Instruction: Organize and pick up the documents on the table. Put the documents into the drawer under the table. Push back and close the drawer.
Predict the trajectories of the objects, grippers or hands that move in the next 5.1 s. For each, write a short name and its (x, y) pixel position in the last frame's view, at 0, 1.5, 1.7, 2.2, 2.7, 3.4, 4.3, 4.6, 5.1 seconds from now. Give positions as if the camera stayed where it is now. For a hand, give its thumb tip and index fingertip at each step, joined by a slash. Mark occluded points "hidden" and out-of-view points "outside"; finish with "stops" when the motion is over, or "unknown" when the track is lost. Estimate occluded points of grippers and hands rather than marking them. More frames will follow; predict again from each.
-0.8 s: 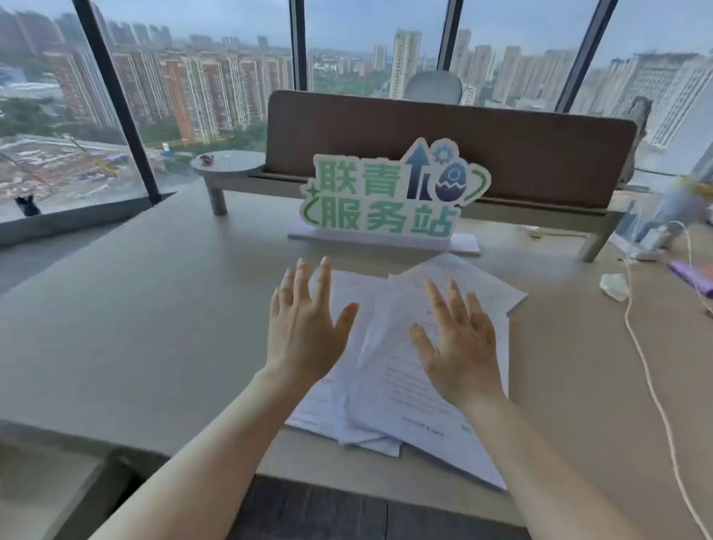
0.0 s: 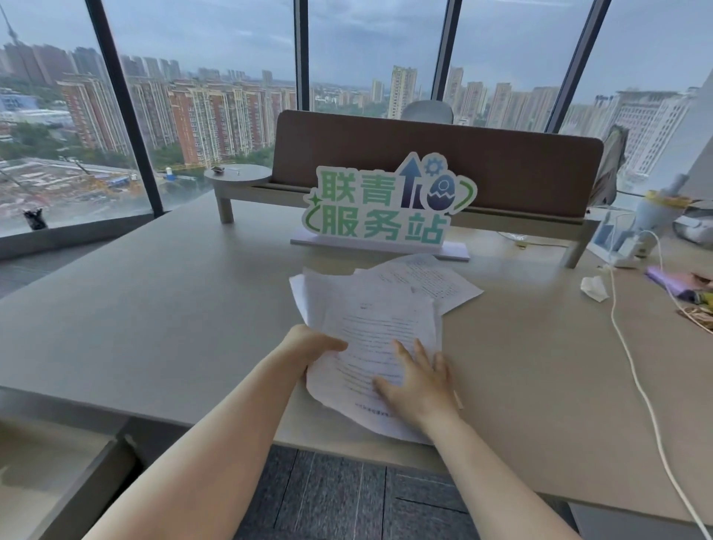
stack of white printed documents: (377, 340) (368, 254) (361, 198) (353, 263) (268, 229) outside outside stops
beige cabinet drawer: (53, 479) (53, 479) (53, 479) (53, 479) (53, 479) (53, 479) (53, 479) outside outside
left hand: (347, 348)/(331, 343) (324, 293)/(317, 280) (319, 259)/(302, 245) (327, 273)/(317, 263) (220, 255)/(214, 245) outside outside outside outside
right hand: (375, 373)/(397, 336) (415, 282)/(410, 268) (416, 250)/(414, 232) (396, 272)/(396, 254) (329, 261)/(312, 239) outside outside outside outside

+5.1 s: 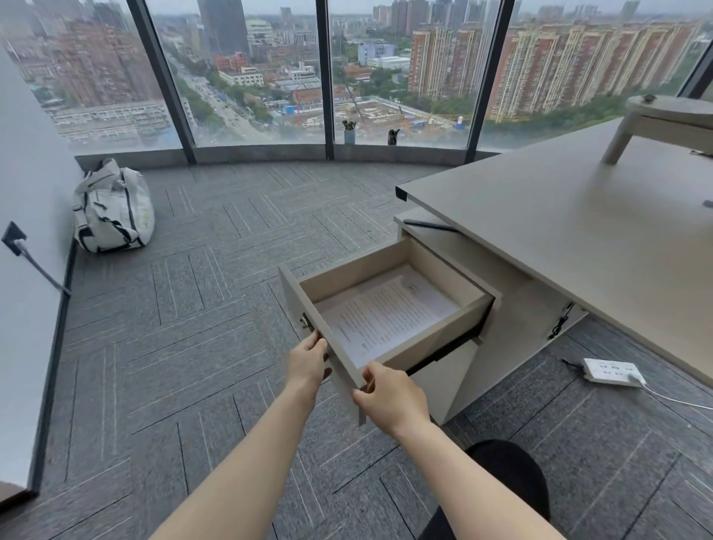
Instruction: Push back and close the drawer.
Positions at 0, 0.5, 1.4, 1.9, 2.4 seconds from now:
beige cabinet drawer: (381, 321) (410, 297) (440, 270) (450, 267) (450, 270)
left hand: (323, 344)/(328, 329) (370, 322)/(372, 306) (443, 295)/(434, 283) (458, 273)/(459, 274) (459, 278)/(460, 281)
right hand: (353, 386)/(362, 377) (407, 354)/(411, 360) (478, 306)/(511, 313) (493, 300)/(498, 308) (495, 316)/(490, 318)

